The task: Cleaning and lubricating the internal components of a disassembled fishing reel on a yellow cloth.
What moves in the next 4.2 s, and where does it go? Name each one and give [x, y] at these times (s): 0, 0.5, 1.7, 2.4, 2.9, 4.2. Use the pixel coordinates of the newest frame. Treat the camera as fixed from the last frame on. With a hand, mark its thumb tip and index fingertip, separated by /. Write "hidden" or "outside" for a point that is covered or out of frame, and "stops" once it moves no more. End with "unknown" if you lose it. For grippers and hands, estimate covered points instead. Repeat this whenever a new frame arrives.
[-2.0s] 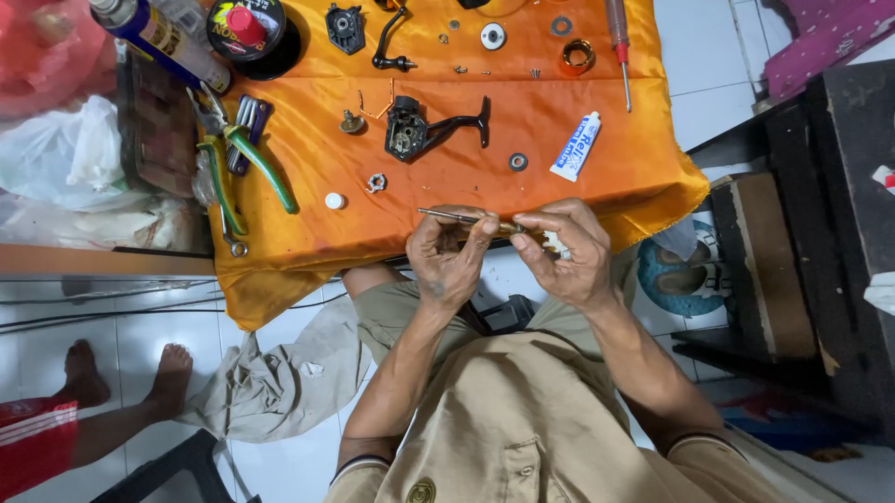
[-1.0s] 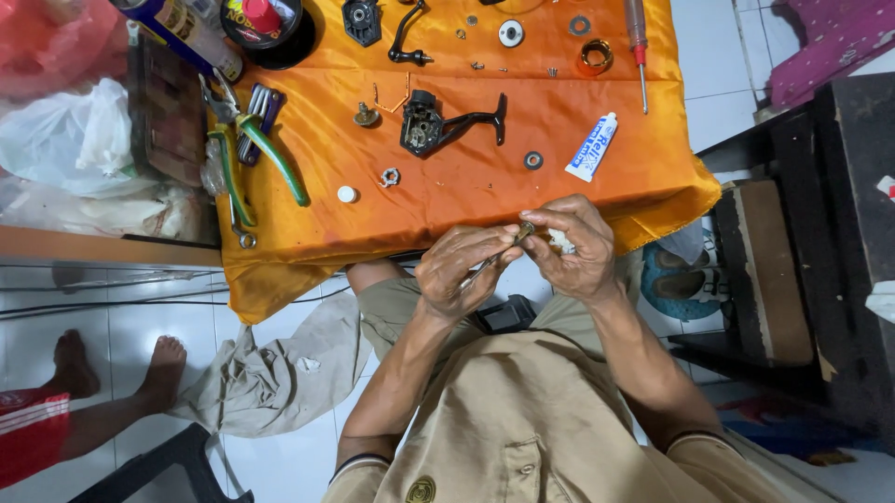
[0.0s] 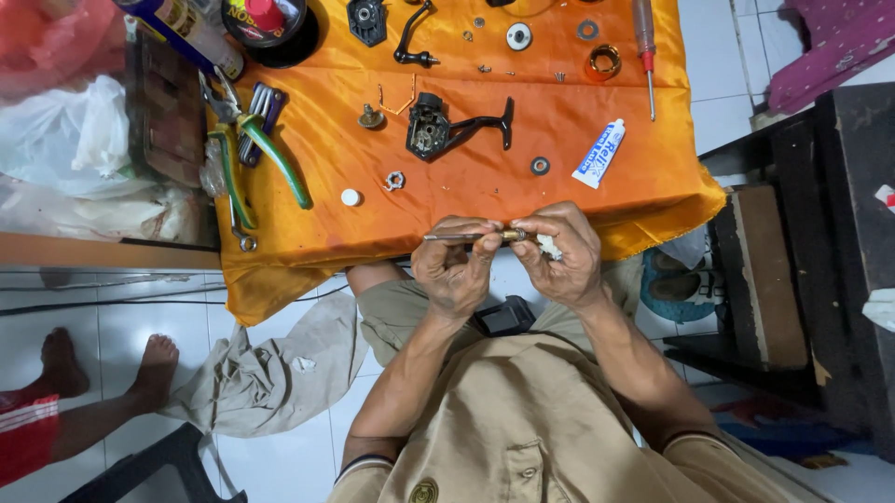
metal reel shaft with brass gear: [478, 238] [479, 212] [496, 261] [466, 250] [476, 268] [460, 257]
crumpled white tissue: [548, 246] [538, 247] [542, 243] [530, 244] [517, 265] [512, 260]
left hand: [499, 231]/[486, 226] [470, 206]/[483, 203] [515, 254]/[506, 256] [481, 247]/[473, 241] [484, 265]/[479, 267] [477, 252]/[463, 251]
right hand: [517, 240]/[516, 221] [494, 241]/[503, 218] [511, 229]/[511, 206] [504, 238]/[492, 223] [507, 222]/[485, 238] [495, 236]/[480, 224]

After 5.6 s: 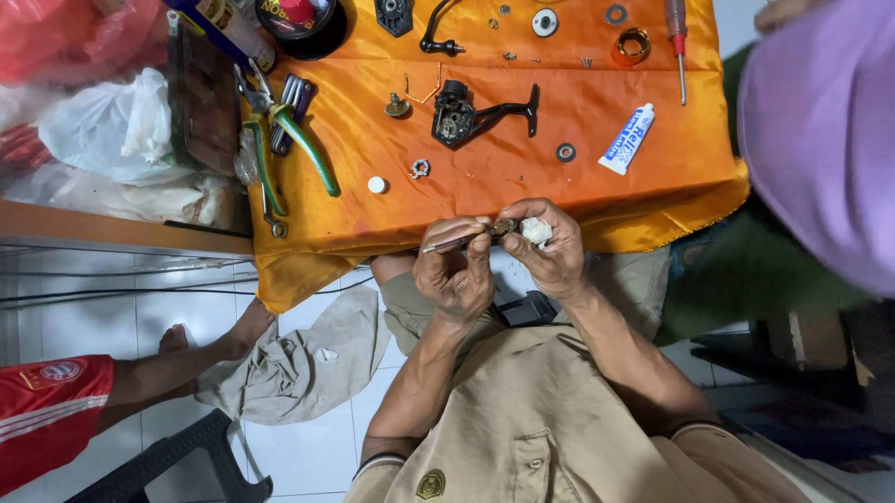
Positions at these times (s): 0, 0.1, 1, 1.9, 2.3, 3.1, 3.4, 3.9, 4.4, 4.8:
metal reel shaft with brass gear: [470, 236] [471, 236] [503, 235] [496, 240] [503, 236] [483, 230] [487, 226] [493, 218] [483, 203] [483, 198]
crumpled white tissue: [536, 232] [538, 233] [557, 241] [558, 246] [560, 241] [550, 248] [549, 243] [559, 267] [548, 243] [549, 243]
left hand: [484, 233]/[476, 230] [485, 232]/[479, 228] [530, 221]/[497, 198] [515, 236]/[508, 226] [517, 232]/[521, 228] [497, 229]/[497, 223] [495, 227]/[500, 229] [491, 220]/[500, 216] [498, 207]/[497, 205] [497, 202]/[490, 200]
right hand: [501, 235]/[503, 213] [505, 232]/[506, 213] [530, 234]/[523, 218] [531, 235]/[525, 218] [537, 231]/[512, 225] [520, 235]/[521, 215] [521, 234]/[509, 231] [526, 235]/[523, 255] [520, 232]/[519, 214] [518, 227]/[519, 208]

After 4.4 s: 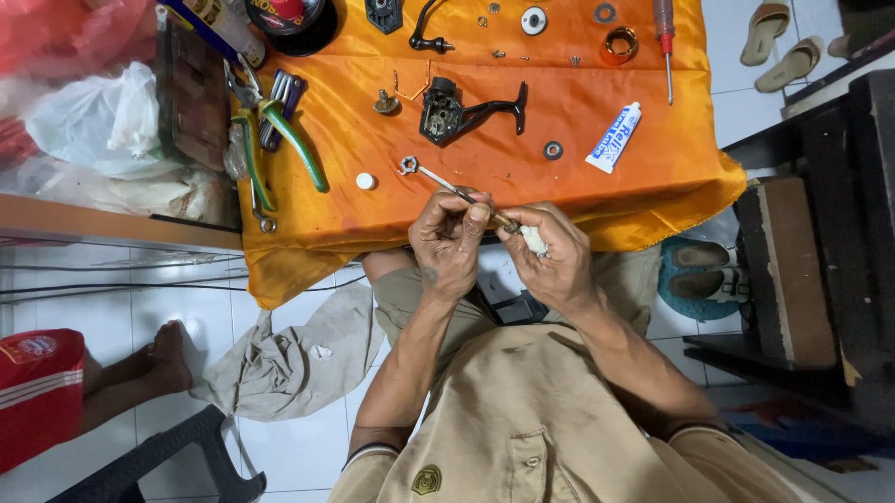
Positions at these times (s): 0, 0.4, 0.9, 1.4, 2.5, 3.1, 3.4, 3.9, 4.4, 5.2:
metal reel shaft with brass gear: [468, 198] [469, 194] [482, 207] [475, 202] [478, 228] [489, 258] [483, 261] [482, 263] [485, 273] [484, 273]
crumpled white tissue: [533, 239] [533, 238] [533, 260] [534, 234] [537, 232] [534, 263] [518, 253] [517, 249] [515, 261] [517, 262]
left hand: [484, 203]/[483, 201] [483, 197]/[476, 196] [491, 212]/[503, 204] [487, 209]/[492, 202] [502, 223]/[493, 225] [511, 249]/[511, 242] [501, 254]/[499, 247] [499, 253]/[489, 253] [502, 258]/[492, 258] [503, 262]/[493, 260]
right hand: [505, 227]/[504, 210] [503, 222]/[504, 204] [527, 224]/[512, 242] [520, 227]/[508, 220] [516, 230]/[506, 212] [529, 226]/[511, 252] [523, 224]/[494, 223] [511, 231]/[494, 218] [517, 220]/[486, 229] [516, 222]/[492, 232]

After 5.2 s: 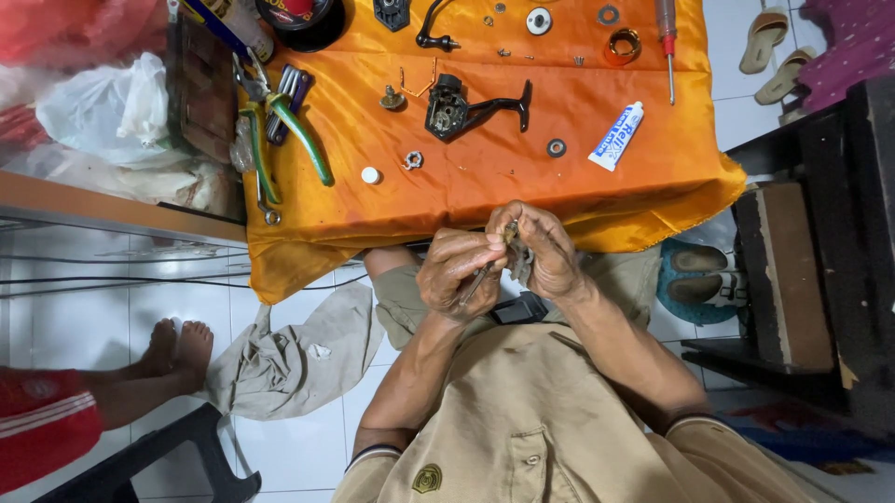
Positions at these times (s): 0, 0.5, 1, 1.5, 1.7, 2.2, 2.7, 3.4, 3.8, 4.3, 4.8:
metal reel shaft with brass gear: [488, 265] [492, 260] [481, 248] [469, 244] [471, 244] [456, 235] [428, 208] [380, 209] [298, 222] [315, 257] [301, 232]
crumpled white tissue: [520, 257] [528, 244] [530, 233] [523, 235] [521, 240] [515, 239] [495, 236] [415, 245] [358, 254] [361, 280] hidden
blue and yellow lubricant spray can: [232, 22] [232, 22] [232, 22] [232, 22] [232, 22] [232, 22] [232, 22] [232, 22] [232, 22] outside hidden
left hand: [509, 253]/[498, 252] [515, 254]/[507, 252] [491, 246]/[489, 239] [484, 241]/[484, 232] [490, 241]/[490, 234] [470, 234]/[471, 227] [428, 210]/[435, 211] [374, 211]/[382, 201] [296, 225]/[299, 213] [319, 260]/[324, 253] [304, 230]/[306, 223]
right hand: [520, 217]/[496, 227] [520, 212]/[503, 225] [513, 228]/[493, 227] [512, 228]/[495, 218] [515, 220]/[497, 226] [508, 229]/[491, 225] [518, 202]/[475, 199] [419, 250]/[415, 231] [381, 244]/[367, 222] [178, 30]/outside unknown

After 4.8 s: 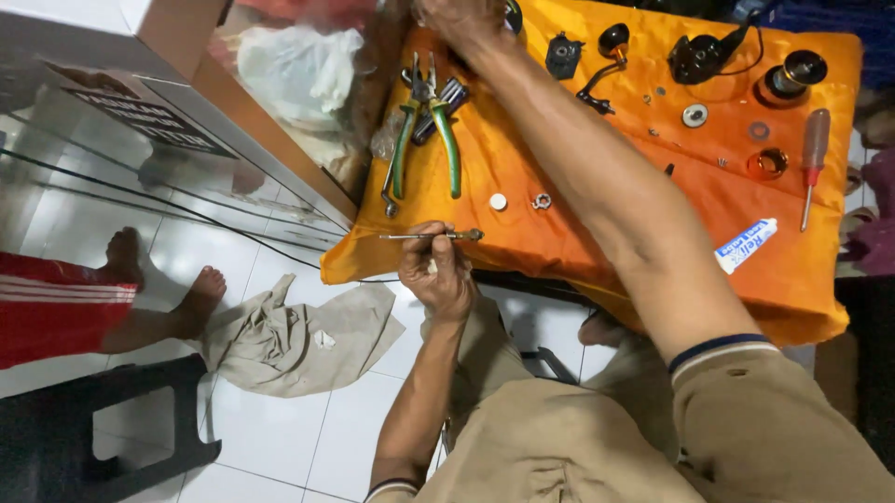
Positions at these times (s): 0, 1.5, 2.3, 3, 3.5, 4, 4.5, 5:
metal reel shaft with brass gear: [432, 236] [639, 238] [645, 243] [648, 247] [645, 247] [612, 255] [587, 284] [585, 271]
crumpled white tissue: hidden [601, 264] [605, 271] [605, 277] [603, 278] [571, 284] [556, 313] [555, 295]
blue and yellow lubricant spray can: hidden [680, 298] [686, 320] [677, 307] [680, 307] [732, 221] outside outside
left hand: [438, 236]/[439, 230] [652, 242]/[650, 235] [656, 252]/[654, 245] [660, 258]/[661, 247] [656, 260]/[654, 250] [616, 264]/[613, 260] [599, 297]/[593, 292] [595, 281]/[587, 279]

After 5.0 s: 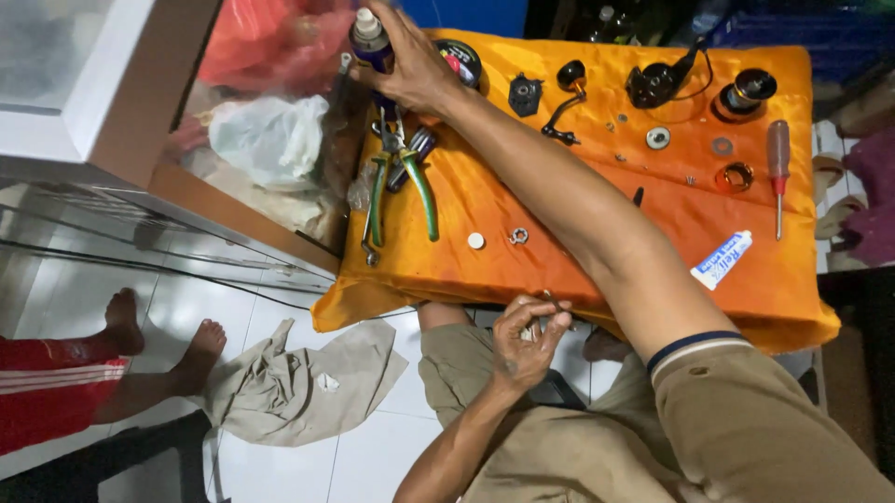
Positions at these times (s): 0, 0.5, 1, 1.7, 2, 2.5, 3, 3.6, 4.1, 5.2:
metal reel shaft with brass gear: [557, 306] [546, 269] [618, 297] [611, 299] [611, 295] [615, 302] [611, 297] [611, 291] [606, 296] [613, 299]
crumpled white tissue: [530, 333] [528, 304] [590, 326] [586, 329] [586, 325] [588, 332] [581, 326] [576, 316] [580, 319] [590, 327]
blue and yellow lubricant spray can: [378, 59] [399, 80] stops
left hand: [566, 315]/[560, 313] [559, 276]/[557, 271] [621, 300]/[619, 293] [618, 305]/[623, 304] [626, 305]/[628, 301] [619, 308]/[624, 302] [618, 303]/[612, 300] [609, 297]/[603, 296] [621, 306]/[611, 299] [633, 306]/[638, 297]
right hand: [344, 71]/[360, 6] [597, 264]/[605, 229] [652, 329]/[655, 314] [653, 334]/[631, 355] [647, 337]/[624, 347] [649, 339]/[628, 341] [645, 338]/[631, 330] [653, 335]/[646, 323] [625, 337]/[610, 338] [644, 327]/[606, 345]

